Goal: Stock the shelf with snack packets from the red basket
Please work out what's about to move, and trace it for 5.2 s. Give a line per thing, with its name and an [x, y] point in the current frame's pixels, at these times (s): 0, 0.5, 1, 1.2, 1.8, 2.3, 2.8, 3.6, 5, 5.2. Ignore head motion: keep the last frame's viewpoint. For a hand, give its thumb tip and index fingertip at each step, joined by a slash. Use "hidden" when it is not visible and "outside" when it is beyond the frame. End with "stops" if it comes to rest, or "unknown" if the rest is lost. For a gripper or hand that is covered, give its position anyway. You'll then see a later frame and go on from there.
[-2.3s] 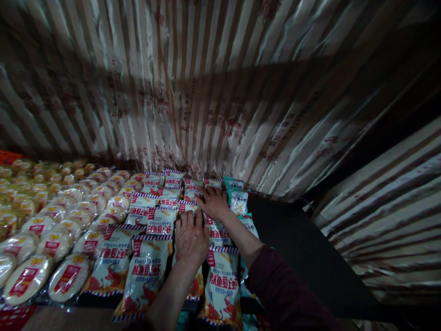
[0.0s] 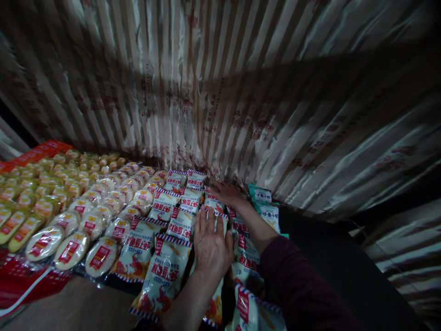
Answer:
white and red shrimp snack packet: [164, 274] [164, 274] [164, 274] [164, 274] [164, 274] [164, 274] [164, 274] [162, 269] [165, 264] [166, 262]
white and red shrimp snack packet: [210, 288] [210, 288] [210, 288] [210, 288] [210, 288] [210, 288] [210, 288] [203, 279] [203, 284] [206, 278]
left hand: [228, 231]/[220, 216] [213, 224]/[206, 209] [210, 222]/[203, 206] [210, 222]/[202, 207] [208, 220]/[201, 205] [202, 220]/[203, 207] [168, 229]/[177, 217] [173, 246]/[179, 235] [181, 246]/[187, 233] [188, 252]/[192, 237]
right hand: [208, 188]/[213, 182] [194, 181]/[197, 174] [194, 185]/[197, 178] [195, 187]/[197, 181] [194, 182]/[197, 177] [199, 181]/[194, 179] [196, 235]/[190, 225] [182, 250]/[176, 247] [205, 258]/[198, 242] [218, 282]/[212, 263]

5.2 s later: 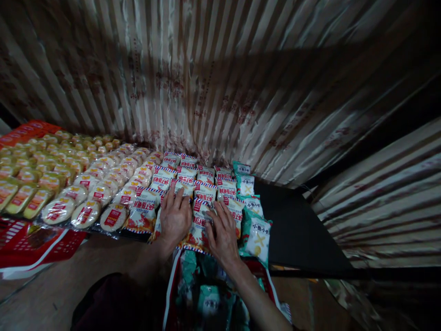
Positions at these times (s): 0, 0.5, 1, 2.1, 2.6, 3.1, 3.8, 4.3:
left hand: [188, 208]/[190, 198] [187, 207]/[189, 200] [185, 206]/[193, 198] [198, 204]/[204, 201] [189, 200]/[195, 197] [186, 199]/[191, 195] [224, 216]/[224, 203] [229, 207]/[220, 190]
right hand: [211, 224]/[206, 213] [211, 237]/[205, 227] [186, 245]/[180, 236] [178, 236]/[177, 231] [176, 235]/[175, 232] [188, 238]/[184, 228] [227, 208]/[227, 197] [216, 184]/[218, 176]

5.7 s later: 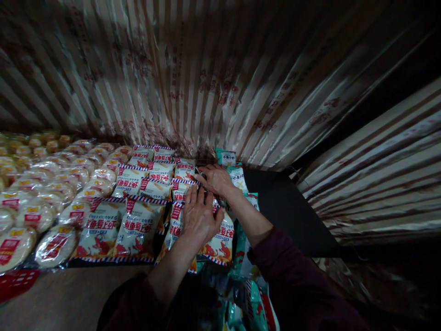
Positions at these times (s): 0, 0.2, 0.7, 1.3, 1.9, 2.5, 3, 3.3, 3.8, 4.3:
white and red shrimp snack packet: [181, 234] [183, 234] [183, 241] [183, 240] [178, 243] [178, 239] [177, 237] [173, 239] stops
left hand: [222, 208]/[212, 191] [216, 204]/[206, 188] [207, 202]/[197, 187] [203, 202]/[192, 188] [208, 217]/[196, 198] [198, 221]/[191, 198] [208, 221]/[200, 199] [226, 243]/[217, 211] [222, 241]/[215, 211] [218, 219]/[211, 199]
right hand: [195, 175]/[200, 171] [193, 170]/[197, 163] [180, 166]/[185, 156] [180, 163]/[183, 155] [189, 183]/[192, 181] [188, 179]/[187, 182] [200, 175]/[198, 170] [230, 214]/[227, 200] [223, 206]/[217, 192] [217, 192]/[217, 180]

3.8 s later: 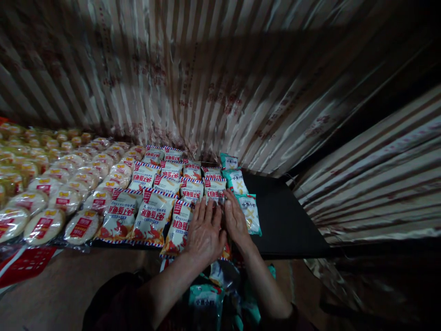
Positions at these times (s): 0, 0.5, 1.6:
left hand: [226, 232]/[220, 206] [223, 213]/[217, 196] [217, 199]/[210, 188]
right hand: [228, 201]/[223, 190] [223, 190]/[222, 180] [210, 177]/[208, 178]

